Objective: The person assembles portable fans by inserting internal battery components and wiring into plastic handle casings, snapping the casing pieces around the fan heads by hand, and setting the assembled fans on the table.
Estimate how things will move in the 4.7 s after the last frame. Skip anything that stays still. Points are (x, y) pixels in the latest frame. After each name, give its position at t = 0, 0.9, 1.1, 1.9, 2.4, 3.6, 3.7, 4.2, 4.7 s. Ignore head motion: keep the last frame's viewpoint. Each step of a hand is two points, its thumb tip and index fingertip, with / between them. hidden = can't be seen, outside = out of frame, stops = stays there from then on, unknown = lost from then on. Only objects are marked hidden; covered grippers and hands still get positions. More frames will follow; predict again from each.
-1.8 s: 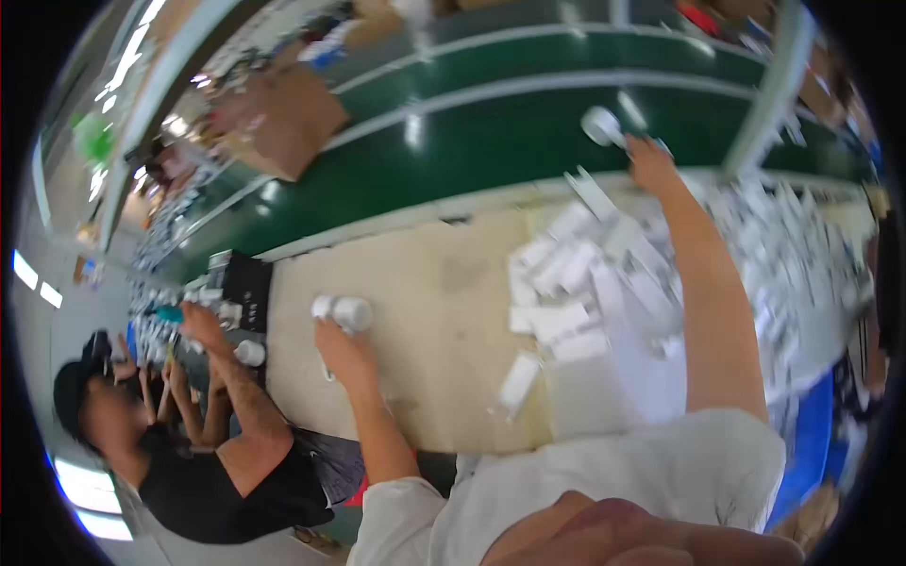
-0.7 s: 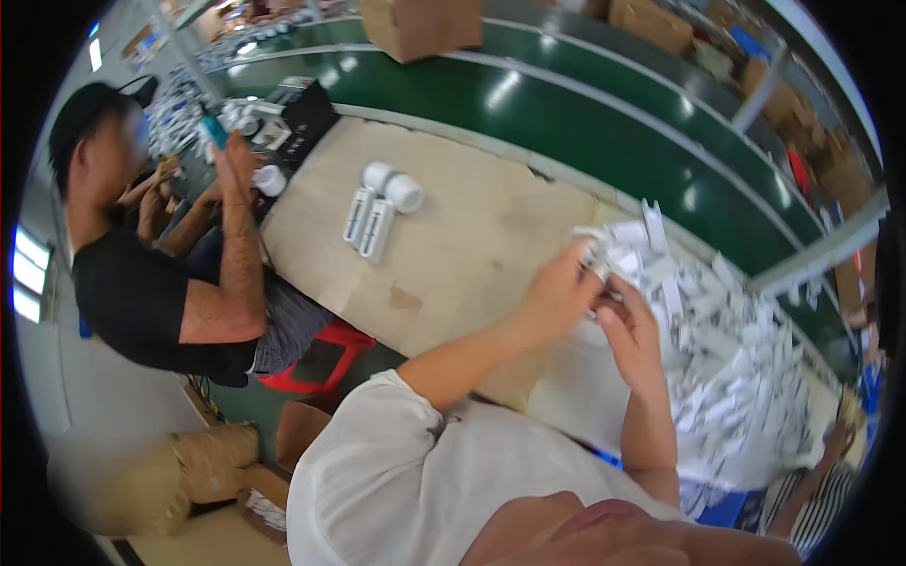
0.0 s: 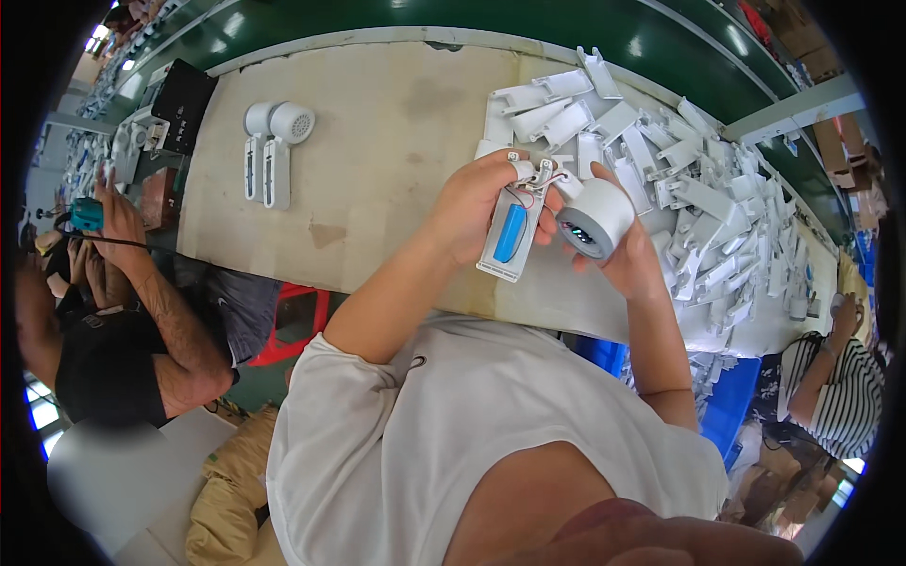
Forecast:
white portable fan: (549, 219) (570, 222) (568, 229) (515, 166) (513, 166) (422, 149) (419, 148) (465, 150) (490, 177)
white plastic handle cover: hidden hidden hidden hidden hidden (548, 157) (557, 196) (547, 251) (529, 209)
left hand: (522, 162)/(549, 169) (547, 233)/(553, 220) (544, 238)/(544, 216) (514, 146)/(534, 146) (510, 160)/(521, 152) (411, 149)/(423, 128) (413, 148)/(425, 130) (462, 154)/(467, 131) (489, 181)/(491, 153)
right hand: (645, 212)/(585, 175) (621, 230)/(623, 197) (617, 250)/(614, 201) (588, 188)/(577, 184) (538, 223)/(561, 201) (564, 177)/(543, 138) (581, 196)/(552, 168) (548, 270)/(564, 221) (539, 230)/(539, 176)

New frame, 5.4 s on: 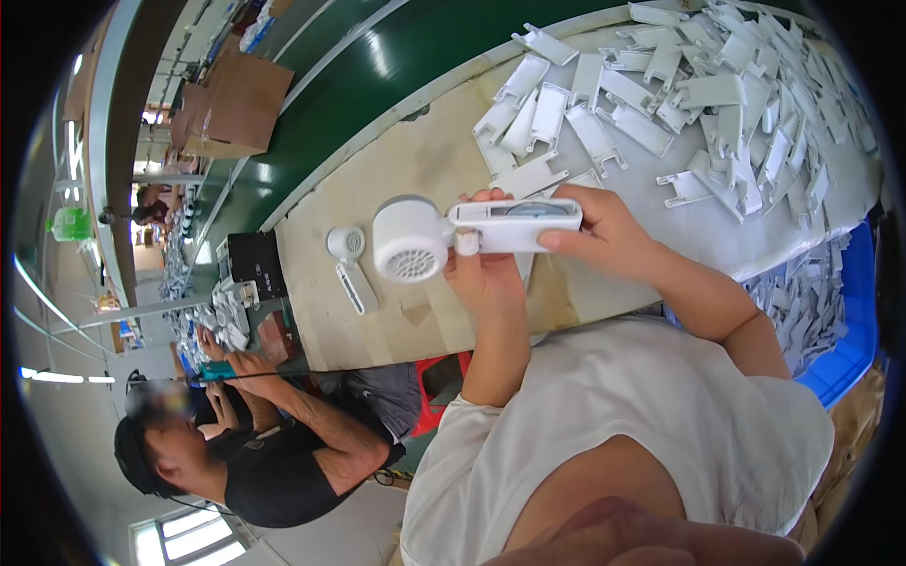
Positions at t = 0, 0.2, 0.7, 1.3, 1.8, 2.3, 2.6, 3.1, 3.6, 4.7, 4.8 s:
white portable fan: (467, 231) (462, 237) (368, 253) (363, 260) stops
white portable fan: hidden hidden hidden outside outside outside outside (464, 138) (448, 167) (562, 182) (562, 182)
left hand: (468, 234)/(461, 196) (471, 237)/(452, 203) (375, 268)/(356, 260) (464, 176)/(444, 155) (453, 184)/(443, 170) (470, 191)/(460, 170) (470, 180)/(461, 165) (484, 183)/(447, 150) (443, 188)/(433, 166) (546, 204)/(547, 190) (548, 207)/(547, 191)
right hand: (545, 243)/(553, 224) (543, 267)/(559, 238) (529, 265)/(526, 255) (530, 47)/(524, 43) outside outside outside (444, 118)/(434, 115) (439, 225)/(419, 160) (602, 155)/(547, 138) (599, 172)/(546, 136)

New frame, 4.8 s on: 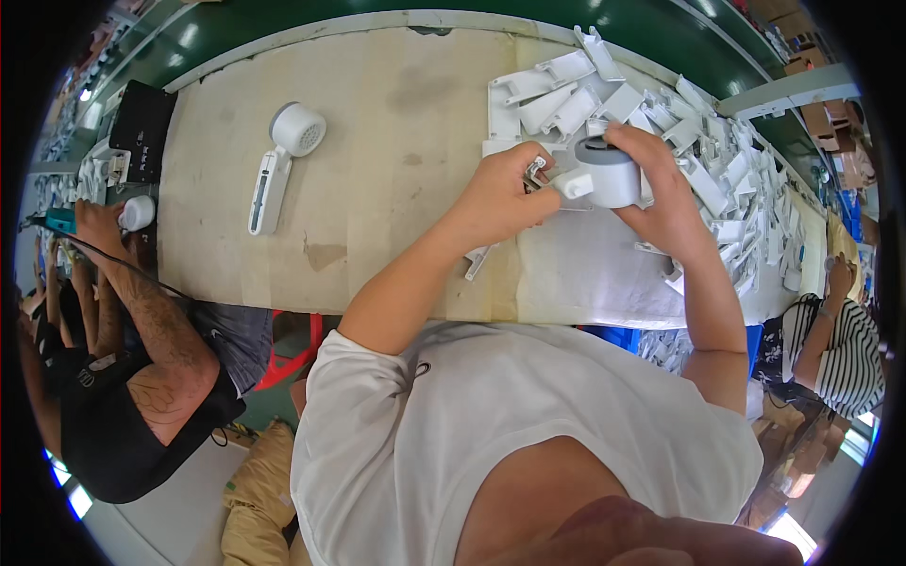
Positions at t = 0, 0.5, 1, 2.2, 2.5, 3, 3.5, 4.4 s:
white portable fan: (566, 180) (566, 181) (496, 124) (483, 126) (450, 120) (450, 119) (238, 118) (223, 147)
white plastic handle cover: hidden hidden (554, 195) (534, 140) (507, 140) (502, 154) hidden hidden
left hand: (550, 197)/(551, 181) (559, 211)/(549, 183) (491, 106)/(513, 105) (496, 133)/(483, 105) (458, 123)/(449, 90) (466, 120)/(462, 94) (243, 136)/(227, 126) (738, 524)/(803, 377)
right hand: (616, 193)/(606, 137) (599, 196)/(562, 140) (564, 211)/(553, 181) (518, 163)/(519, 98) (524, 158)/(524, 127) (510, 176)/(534, 171) (492, 173)/(494, 162) (496, 170)/(496, 164)

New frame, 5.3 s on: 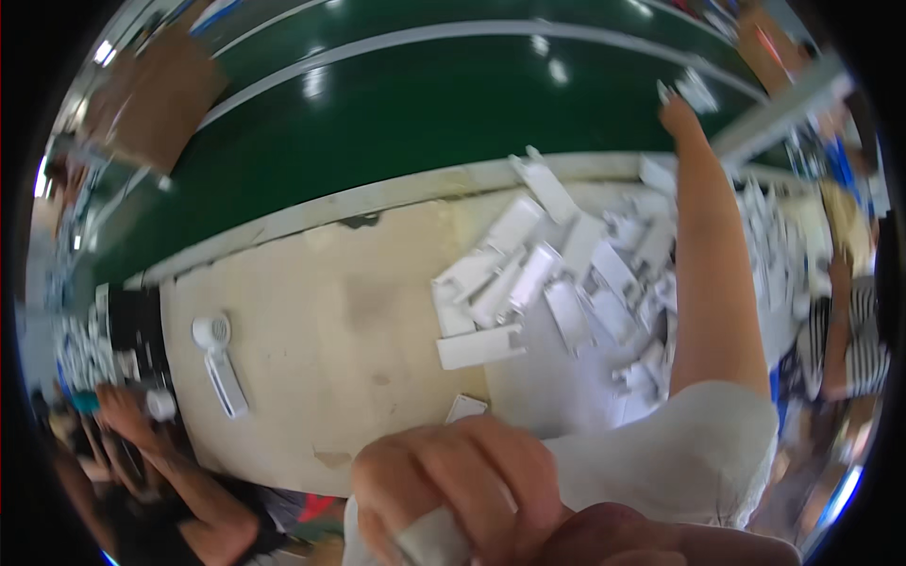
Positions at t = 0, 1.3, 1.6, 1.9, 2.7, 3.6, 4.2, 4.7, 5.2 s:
white portable fan: (679, 95) (406, 412) (450, 437) (464, 415) (506, 420) (460, 437) (420, 438) (389, 445) (454, 443)
white plastic handle cover: (478, 347) (478, 347) (478, 347) (478, 347) (478, 347) (499, 342) (513, 339) (496, 362) (500, 395)
left hand: outside/(450, 564) (370, 322)/(419, 304) (393, 369)/(456, 356) (441, 378)/(467, 364) (498, 400)/(496, 376) (443, 355)/(481, 335) (406, 338)/(425, 310) (382, 336)/(386, 304) (447, 345)/(452, 318)
right hand: (681, 115)/(683, 110) (489, 400)/(454, 397) (493, 404)/(491, 309) (532, 367)/(518, 331) (555, 414)/(542, 358) (499, 348)/(488, 324) (537, 362)/(516, 370) (506, 369)/(490, 332) (510, 384)/(496, 362)

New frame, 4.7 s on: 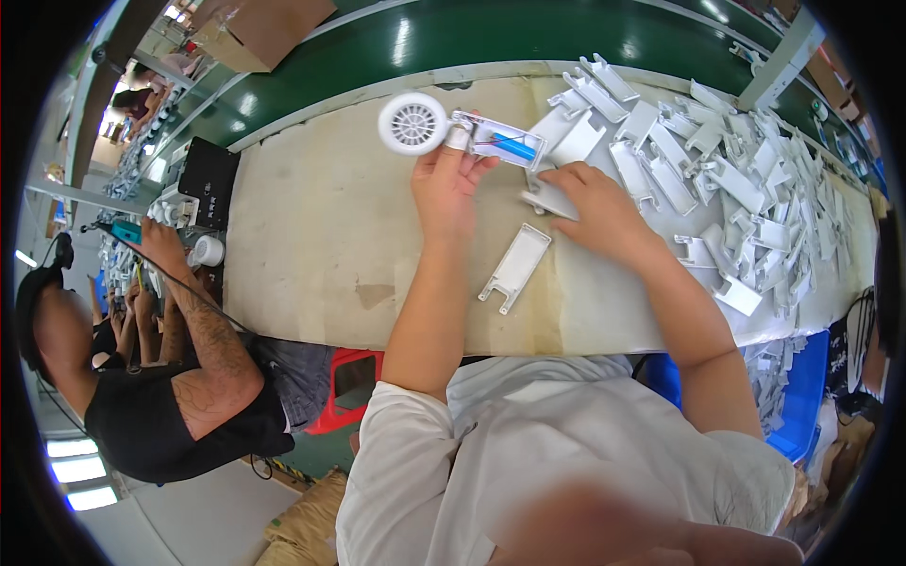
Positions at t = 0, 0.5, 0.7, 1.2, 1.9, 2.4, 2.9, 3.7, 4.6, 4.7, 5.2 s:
white portable fan: (457, 134) (515, 154) (525, 160) (494, 156) (484, 164) (503, 154) (336, 163) (300, 191) stops
white portable fan: hidden (751, 60) (751, 60) (751, 60) (751, 60) (751, 60) (751, 60) (751, 60) (672, 24) (646, 8) (516, 158)
white plastic handle cover: (553, 200) (560, 177) (571, 177) (539, 174) (529, 176) (539, 180) hidden hidden hidden hidden hidden
left hand: (454, 133)/(460, 116) (509, 156)/(514, 140) (523, 167)/(525, 150) (495, 160)/(497, 135) (483, 163)/(477, 133) (487, 161)/(492, 131) (330, 183)/(313, 166) (494, 152)/(487, 129) (502, 150)/(505, 138) (504, 155)/(499, 134) (477, 139)/(480, 124)
right hand: (562, 221)/(548, 173) (568, 197)/(554, 140) (569, 195)/(558, 139) (555, 191)/(560, 166) (547, 180)/(533, 169) (545, 208)/(557, 194) (519, 208)/(516, 201) (577, 64)/(570, 52) (678, 30)/(691, 18) (661, 10)/(667, 4) (583, 123)/(557, 107)

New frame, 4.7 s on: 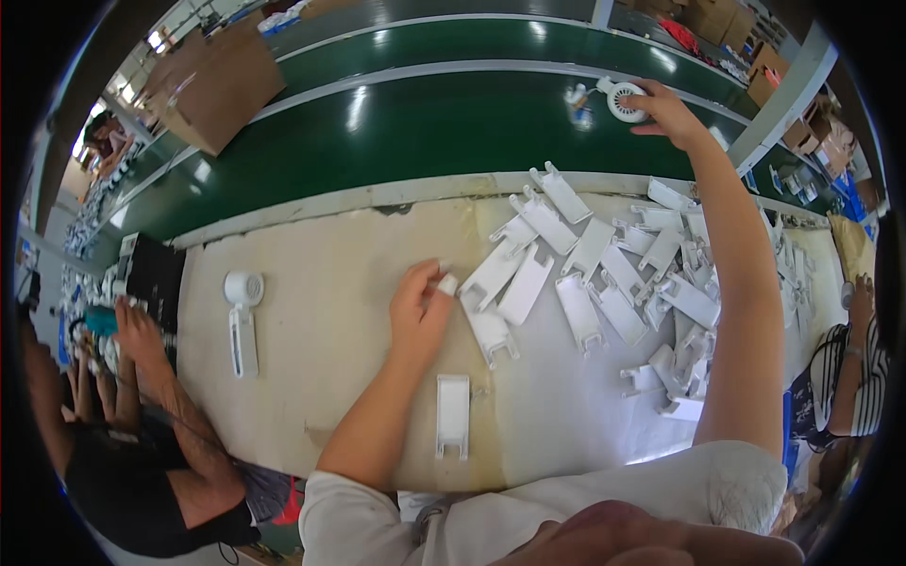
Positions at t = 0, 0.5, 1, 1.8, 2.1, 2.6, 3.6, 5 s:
white portable fan: (610, 102) (446, 385) (495, 365) (518, 376) (536, 391) (428, 369) (420, 366) (227, 387)
white plastic handle cover: (525, 286) (525, 286) (525, 286) (525, 286) (525, 286) (528, 283) (486, 333) hidden
left hand: (446, 290)/(441, 265) (413, 306)/(417, 280) (482, 337)/(497, 327) (508, 385)/(506, 355) (520, 411)/(516, 387) (448, 320)/(472, 304) (448, 322)/(451, 295) (267, 302)/(252, 297)
right hand: (626, 101)/(631, 88) (526, 308)/(501, 262) (570, 311)/(548, 289) (566, 370)/(546, 323) (569, 388)/(541, 354) (520, 267)/(553, 229) (481, 352)/(479, 298) (478, 332)/(473, 321)

